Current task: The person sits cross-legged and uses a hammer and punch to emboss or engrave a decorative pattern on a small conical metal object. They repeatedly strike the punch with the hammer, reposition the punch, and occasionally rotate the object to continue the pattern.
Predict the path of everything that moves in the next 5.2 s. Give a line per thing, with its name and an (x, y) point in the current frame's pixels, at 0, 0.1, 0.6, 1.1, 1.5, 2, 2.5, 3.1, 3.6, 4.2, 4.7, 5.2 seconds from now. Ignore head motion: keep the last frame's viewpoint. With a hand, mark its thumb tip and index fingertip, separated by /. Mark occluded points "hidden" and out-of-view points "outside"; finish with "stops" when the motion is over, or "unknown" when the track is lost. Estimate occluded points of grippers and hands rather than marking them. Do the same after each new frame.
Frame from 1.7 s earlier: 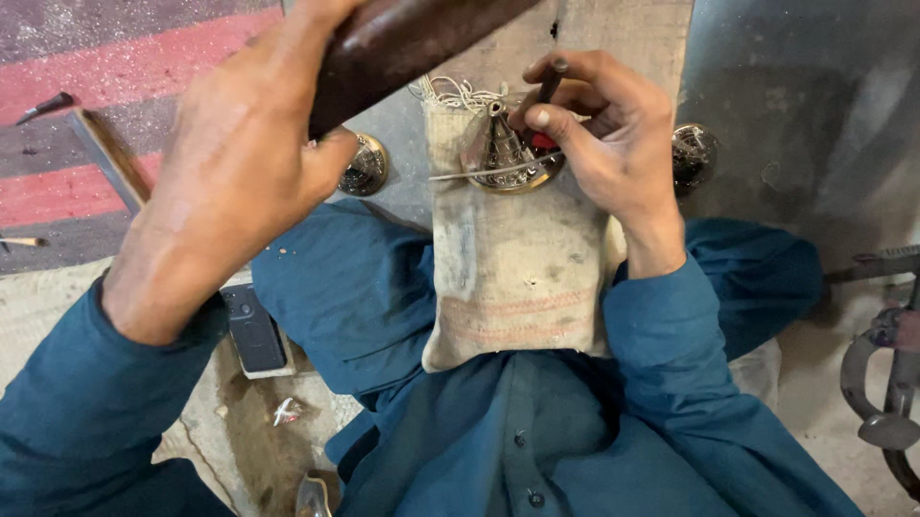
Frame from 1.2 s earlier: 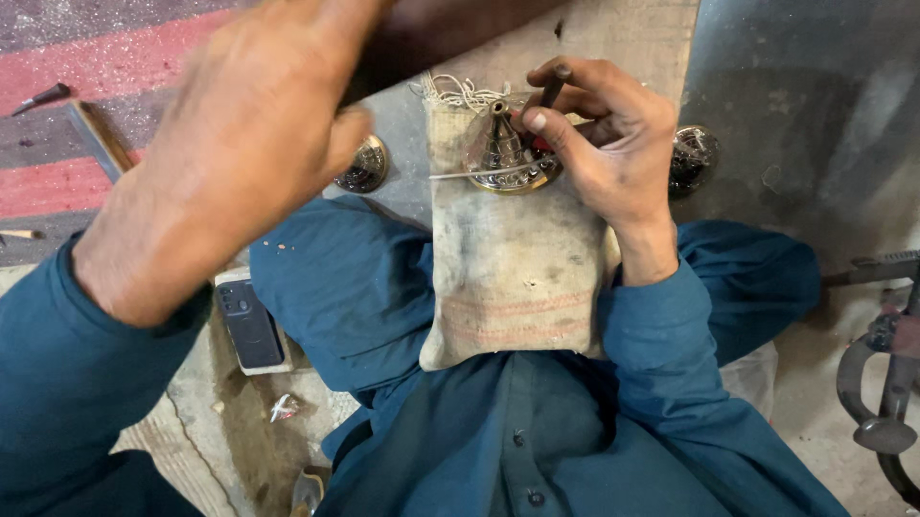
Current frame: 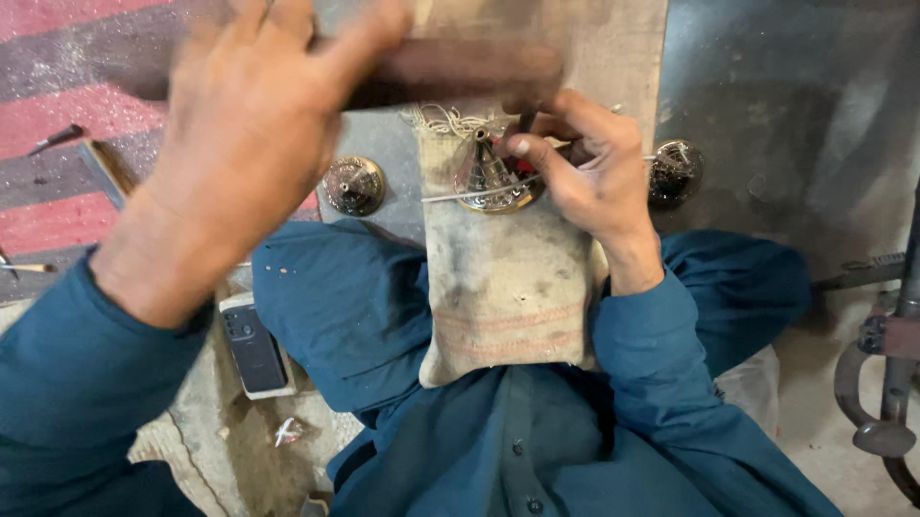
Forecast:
dark wooden striking stick: (352, 75) (362, 54) (365, 61) (331, 144) (383, 266) (358, 283) (358, 283) (382, 186) (359, 135) (333, 148) (340, 134) (354, 113)
dark metal punch: (523, 129) (522, 128) (514, 121) (614, 73) (640, 107) (698, 150) (564, 116) (554, 118) (557, 117) (554, 121) (555, 114) (558, 112)
engraved brass cone: (493, 174) (493, 174) (493, 174) (493, 174) (493, 174) (512, 156) (497, 167) stops
left hand: (331, 95)/(381, 0) (327, 93)/outside (331, 92)/outside (318, 196)/(322, 112) (413, 263)/(395, 179) (529, 186)/(522, 103) (455, 206)/(428, 114) (401, 240)/(373, 172) (358, 158)/(373, 66) (356, 131)/(389, 59) (347, 115)/(386, 42) (322, 106)/(390, 37)
right hand: (516, 141)/(518, 103) (514, 144)/(512, 108) (505, 136)/(512, 96) (611, 68)/(615, 44) (638, 98)/(647, 75) (691, 138)/(706, 113) (553, 123)/(558, 91) (543, 125)/(556, 98) (551, 120)/(560, 87) (545, 113)/(563, 90) (548, 112)/(555, 82) (557, 117)/(557, 92)

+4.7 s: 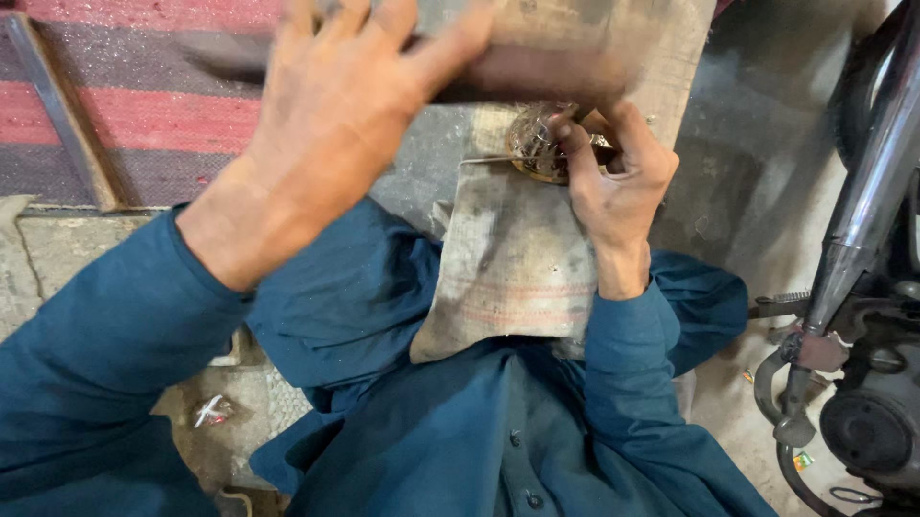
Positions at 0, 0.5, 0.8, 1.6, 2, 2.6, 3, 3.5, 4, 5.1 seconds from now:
dark wooden striking stick: (424, 69) (449, 50) (474, 43) (480, 53) (495, 63) (456, 55) (409, 48) (467, 27) (445, 37) (467, 44)
dark metal punch: (572, 121) (571, 121) (574, 116) (569, 123) (565, 125) (563, 123) (558, 124) (555, 121) (563, 118) (550, 126)
left hand: (394, 65)/outside (375, 47)/outside (387, 60)/outside (431, 111)/outside (405, 65)/(492, 18) (396, 85)/(465, 7) (396, 72)/outside (395, 50)/outside (409, 96)/outside (398, 63)/outside
right hand: (565, 118)/(580, 91) (569, 126)/(575, 102) (566, 123)/(578, 97) (559, 127)/(572, 100) (548, 127)/(564, 115) (550, 128)/(564, 98) (551, 129)/(562, 96) (547, 130)/(561, 100) (553, 125)/(565, 98) (538, 135)/(552, 103)

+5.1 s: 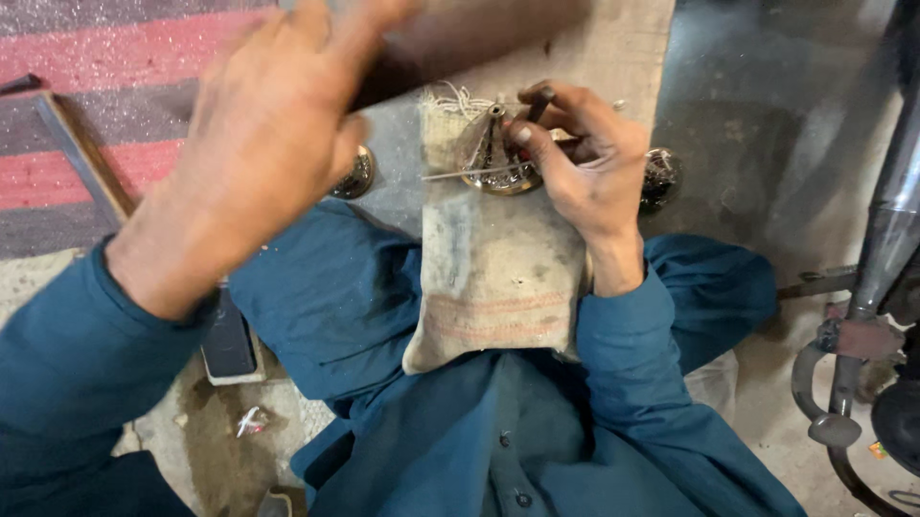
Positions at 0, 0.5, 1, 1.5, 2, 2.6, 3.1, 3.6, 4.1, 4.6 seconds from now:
dark wooden striking stick: (391, 65) (371, 45) (355, 36) (369, 41) (384, 40) (367, 52) (378, 33) (379, 17) (307, 37) (367, 239)
dark metal punch: (532, 118) (525, 118) (527, 114) (532, 109) (527, 113) (522, 122) (517, 118) (516, 106) (530, 100) (655, 119)
left hand: (349, 86)/outside (342, 72)/outside (341, 68)/outside (339, 103)/outside (340, 88)/outside (336, 89)/outside (329, 78)/outside (341, 82)/outside (288, 72)/outside (395, 244)/(387, 165)
right hand: (522, 128)/(531, 93) (518, 128)/(523, 89) (516, 119)/(528, 82) (527, 124)/(533, 82) (520, 125)/(532, 90) (516, 128)/(522, 94) (509, 130)/(513, 91) (506, 119)/(509, 85) (537, 99)/(536, 71) (656, 110)/(662, 90)

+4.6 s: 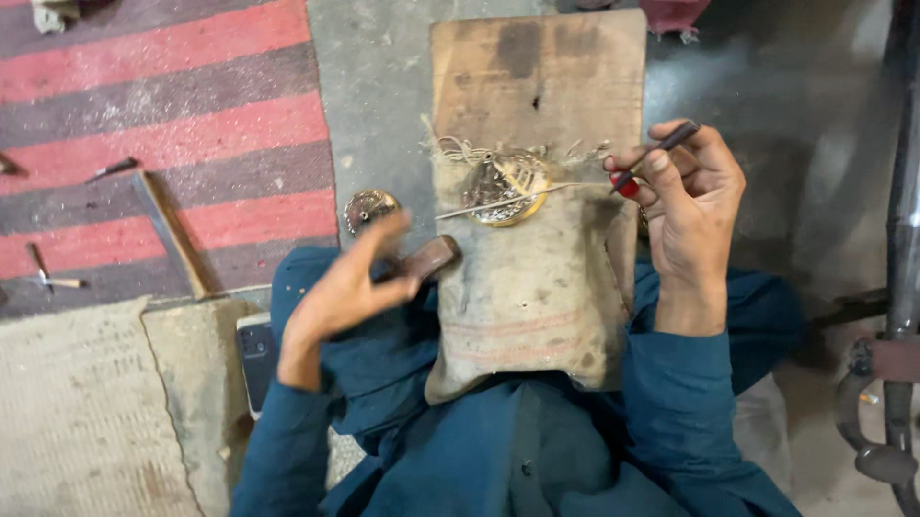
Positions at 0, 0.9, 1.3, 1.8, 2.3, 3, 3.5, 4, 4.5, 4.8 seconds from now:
dark wooden striking stick: (391, 279) (393, 285) (404, 266) (399, 150) (364, 164) (376, 144) (354, 145) (386, 120) (393, 134) (401, 128)
dark metal punch: (653, 155) (554, 142) (551, 149) (560, 143) (558, 148) (559, 143) (552, 148) (550, 146) (558, 145) (550, 154)
left hand: (419, 284)/(411, 213) (490, 227)/(464, 127) (426, 296)/(414, 239) (393, 183)/(407, 101) (380, 157)/(418, 95) (371, 145)/(419, 89) (364, 128)/(414, 79) (374, 137)/(400, 72) (384, 173)/(401, 74) (382, 160)/(417, 70)
right hand: (651, 147)/(657, 130) (543, 142)/(544, 112) (544, 154)/(549, 128) (545, 143)/(559, 114) (547, 144)/(559, 120) (549, 146)/(556, 119) (548, 153)/(550, 125) (544, 152)/(549, 126) (548, 151)/(556, 128) (541, 163)/(548, 136)

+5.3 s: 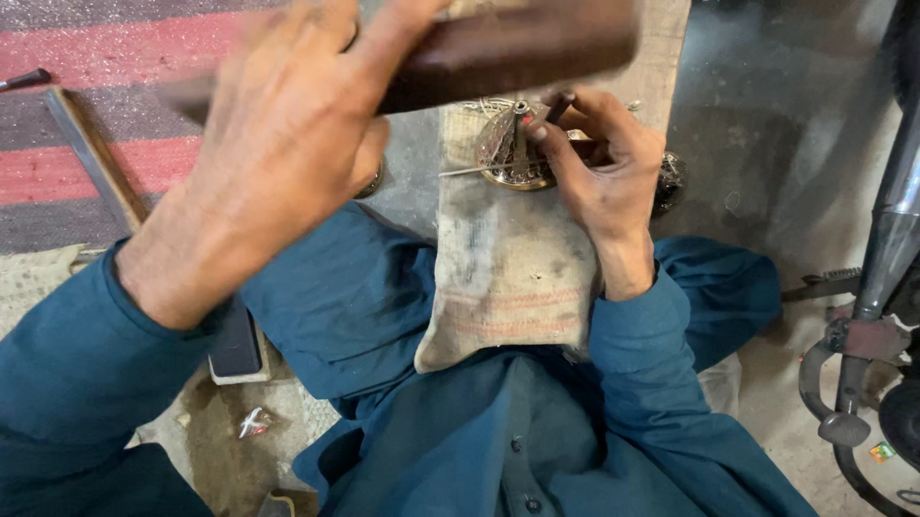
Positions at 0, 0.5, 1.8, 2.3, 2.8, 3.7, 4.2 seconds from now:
dark wooden striking stick: (410, 69) (352, 60) (366, 51) (408, 58) (401, 52) (357, 45) outside
dark metal punch: (552, 116) (550, 117) (551, 100) (541, 114) (536, 116) (527, 116) (525, 108)
left hand: (353, 88)/(423, 4) (357, 75)/outside (338, 86)/outside (371, 109)/outside (364, 84)/outside (330, 64)/outside (356, 40)/outside
right hand: (540, 124)/(552, 100) (540, 125)/(550, 95) (540, 113)/(544, 80) (527, 125)/(539, 94) (526, 126)/(534, 94) (520, 125)/(522, 89) (517, 120)/(520, 88)

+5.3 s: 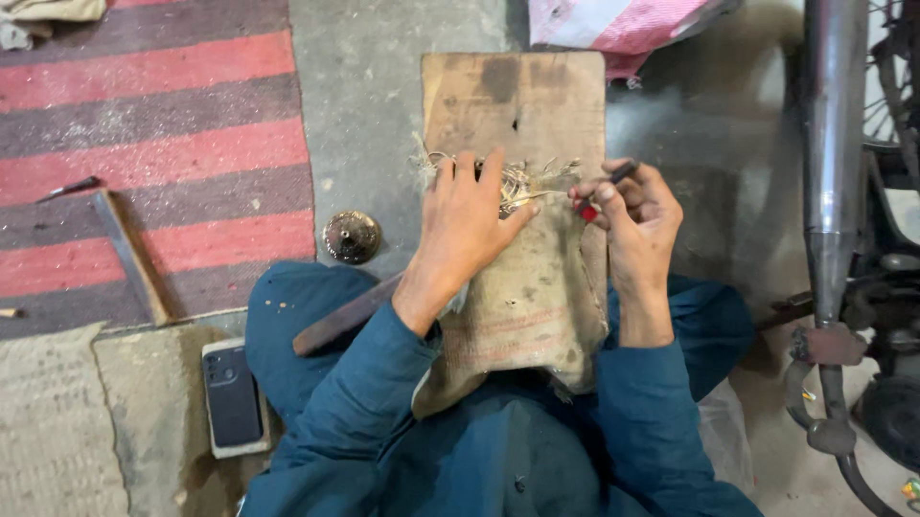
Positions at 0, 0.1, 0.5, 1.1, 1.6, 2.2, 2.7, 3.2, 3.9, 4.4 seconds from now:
dark wooden striking stick: (371, 302) (371, 302) (371, 302) (388, 268) (372, 171) (355, 175) (336, 167) (368, 147) (368, 147) (355, 144)
dark metal punch: (605, 184) (617, 194) (552, 160) (535, 169) (530, 164) (534, 163) (532, 163) (535, 162) (537, 167) (526, 174)
left hand: (536, 212)/(503, 140) (529, 217)/(517, 140) (492, 233)/(474, 139) (407, 305)/(392, 257) (364, 199)/(403, 123) (360, 180)/(405, 125) (364, 165)/(405, 117) (369, 161)/(404, 103) (382, 179)/(401, 96) (359, 157)/(415, 110)
right hand: (598, 167)/(604, 148) (609, 174)/(616, 153) (543, 163)/(546, 138) (527, 171)/(534, 150) (517, 162)/(528, 142) (521, 166)/(531, 141) (524, 166)/(526, 140) (527, 164)/(531, 142) (529, 169)/(535, 145) (517, 177)/(526, 151)

